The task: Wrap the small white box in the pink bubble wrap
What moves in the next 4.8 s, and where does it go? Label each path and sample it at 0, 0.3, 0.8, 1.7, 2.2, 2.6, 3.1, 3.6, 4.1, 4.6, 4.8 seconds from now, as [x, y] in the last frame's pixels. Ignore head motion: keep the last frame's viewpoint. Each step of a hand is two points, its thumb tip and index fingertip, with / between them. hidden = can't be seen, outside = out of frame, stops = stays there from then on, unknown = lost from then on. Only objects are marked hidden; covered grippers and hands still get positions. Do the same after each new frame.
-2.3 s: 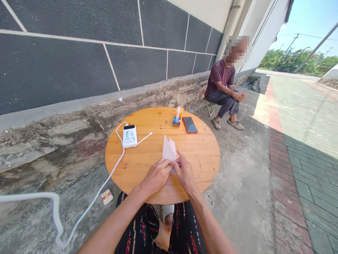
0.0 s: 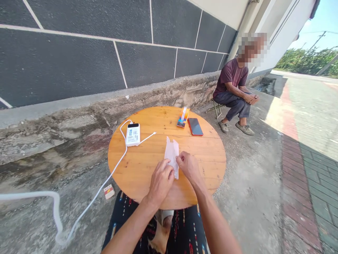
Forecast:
pink translucent bubble wrap: [172, 157] [173, 156] [172, 155] [172, 156] [172, 156] [173, 156] [174, 159] [173, 172] stops
left hand: [171, 170]/[174, 173] [171, 170]/[174, 174] [171, 171]/[174, 171] [171, 171]/[175, 171] [172, 171]/[176, 173] [172, 170]/[175, 173] [171, 172]/[174, 174] [171, 171]/[169, 176] [172, 189]/[175, 193] stops
right hand: [178, 156]/[179, 162] [177, 156]/[177, 162] [178, 155]/[178, 162] [176, 165]/[170, 163] [177, 164]/[175, 154] [176, 179]/[174, 165] [178, 180]/[172, 169] [175, 181]/[172, 178] [178, 201]/[175, 181] [174, 199]/[170, 179] [174, 199]/[170, 179]

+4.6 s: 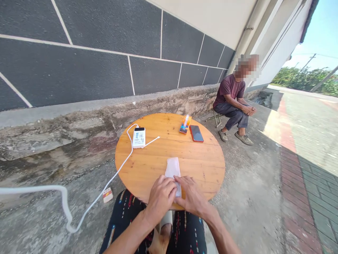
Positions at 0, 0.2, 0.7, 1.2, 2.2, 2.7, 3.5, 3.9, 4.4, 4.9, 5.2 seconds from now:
small white box with red logo: hidden hidden hidden [173, 187] hidden hidden [173, 181] [173, 177] [174, 173] [173, 174] [171, 177]
left hand: [174, 187]/[176, 192] [174, 187]/[175, 192] [174, 185]/[175, 190] [175, 177]/[174, 181] [173, 190]/[180, 179] [173, 194]/[179, 185] [173, 185]/[176, 181] [175, 182]/[176, 173] [171, 168]/[173, 166] [170, 167]/[170, 172] [171, 180]/[174, 173]
right hand: [176, 198]/[172, 179] [176, 198]/[173, 179] [176, 197]/[176, 179] [175, 185]/[175, 178] [175, 184]/[173, 177] [174, 174]/[174, 183] [179, 181]/[175, 174] [175, 184]/[174, 174] [177, 170]/[176, 168] [176, 168]/[176, 174] [175, 172]/[175, 179]

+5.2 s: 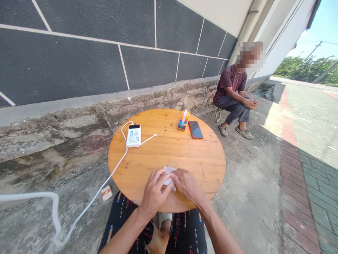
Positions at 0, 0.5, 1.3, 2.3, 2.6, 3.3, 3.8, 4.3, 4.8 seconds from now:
pink translucent bubble wrap: [170, 177] [170, 177] [170, 177] [167, 182] [167, 181] [167, 181] [166, 169] stops
small white box with red logo: [169, 179] [170, 179] [170, 179] [167, 182] [166, 181] [168, 179] [168, 168] stops
left hand: [169, 182]/[172, 175] [169, 183]/[171, 178] [169, 183]/[171, 179] [169, 183]/[171, 176] [170, 183]/[168, 177] [165, 190]/[161, 173] [148, 186]/[148, 174] [113, 225]/[117, 215] [132, 199]/[129, 188]
right hand: [173, 174]/[174, 181] [174, 162]/[172, 161] [175, 162]/[173, 161] [172, 175]/[169, 174] [173, 179]/[168, 178] [173, 196]/[181, 171] [177, 184]/[183, 169] [178, 190]/[181, 179] [179, 191]/[180, 180]

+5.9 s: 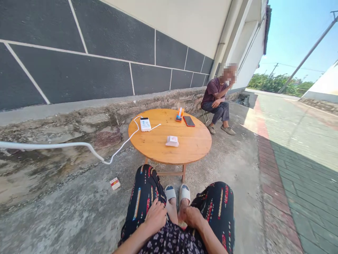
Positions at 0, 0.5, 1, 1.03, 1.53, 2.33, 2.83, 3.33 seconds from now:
right hand: [185, 215]/[184, 215] [182, 221]/[183, 219] [201, 179]/[200, 178] [202, 178]/[202, 176] [201, 175]/[204, 175] [193, 168]/[194, 168] [195, 169]/[197, 170] [196, 170]/[197, 171]

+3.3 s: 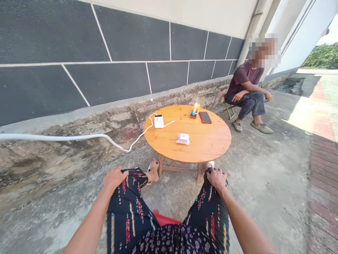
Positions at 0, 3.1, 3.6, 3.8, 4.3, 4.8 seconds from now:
left hand: [125, 172]/[122, 171] [182, 200]/[186, 206] [180, 139]/[178, 131] [181, 140]/[179, 131] [180, 141]/[180, 133] [179, 142]/[181, 134]
right hand: [208, 172]/[211, 173] [193, 189]/[190, 191] [187, 144]/[191, 133] [184, 143]/[189, 132] [184, 143]/[185, 135] [184, 143]/[185, 134]

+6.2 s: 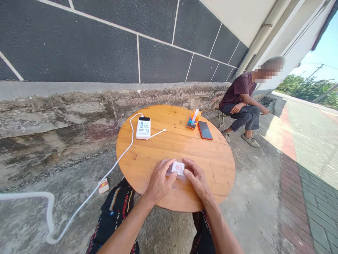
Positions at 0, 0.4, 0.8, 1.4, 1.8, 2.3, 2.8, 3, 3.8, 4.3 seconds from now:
pink translucent bubble wrap: [177, 169] [176, 170] [176, 170] [176, 162] [178, 160] [178, 161] [181, 161] [183, 162] [178, 165] [176, 177]
left hand: [174, 172]/[177, 160] [174, 173]/[176, 161] [173, 174]/[174, 159] [169, 174]/[175, 162] [169, 179]/[177, 164] [170, 181]/[178, 169] [174, 176]/[177, 170] [167, 169]/[170, 168] [172, 177]/[177, 165] [165, 179]/[175, 167]
right hand: [185, 171]/[184, 161] [181, 166]/[180, 161] [181, 158]/[180, 159] [182, 145]/[182, 148] [187, 133]/[187, 137] [193, 132]/[192, 136] [194, 162]/[189, 155] [201, 171]/[196, 163] [193, 183]/[186, 174] [195, 187]/[185, 180]

